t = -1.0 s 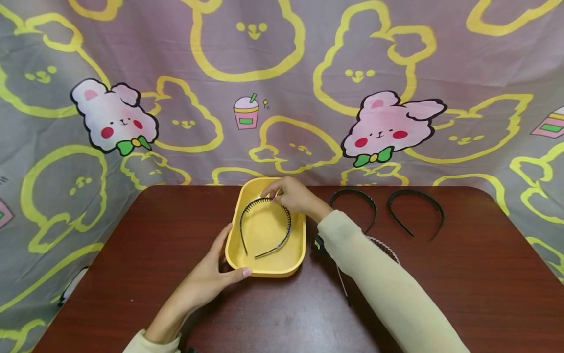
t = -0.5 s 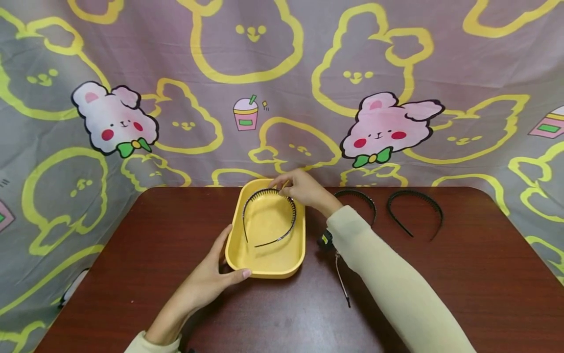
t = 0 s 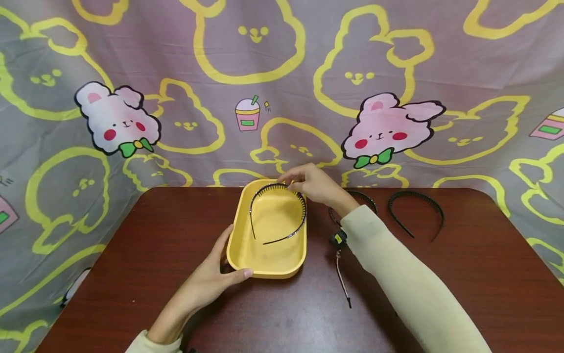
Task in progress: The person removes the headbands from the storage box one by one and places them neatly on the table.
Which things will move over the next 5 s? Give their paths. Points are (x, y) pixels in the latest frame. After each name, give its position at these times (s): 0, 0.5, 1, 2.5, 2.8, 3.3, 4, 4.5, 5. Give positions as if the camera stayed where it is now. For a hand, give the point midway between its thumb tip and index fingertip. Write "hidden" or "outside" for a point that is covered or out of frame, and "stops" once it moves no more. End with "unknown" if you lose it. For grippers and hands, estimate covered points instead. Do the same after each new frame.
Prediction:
black toothed headband with blue beads: (278, 213) (302, 213) (332, 216) (417, 250) (430, 256) (441, 268) (445, 278) stops
right hand: (282, 185) (306, 185) (333, 187) (412, 219) (419, 223) (428, 234) (432, 241) stops

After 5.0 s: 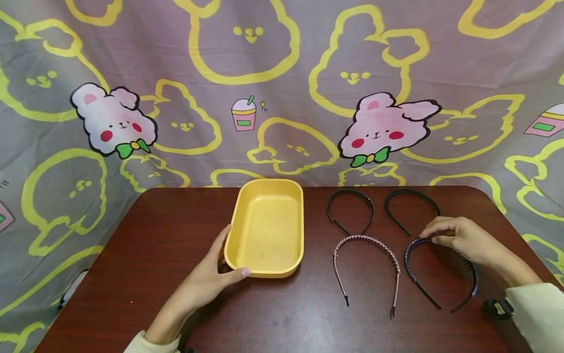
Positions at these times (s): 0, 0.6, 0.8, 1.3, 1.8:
right hand: (427, 239) (425, 241) (425, 241) (425, 238) (432, 227)

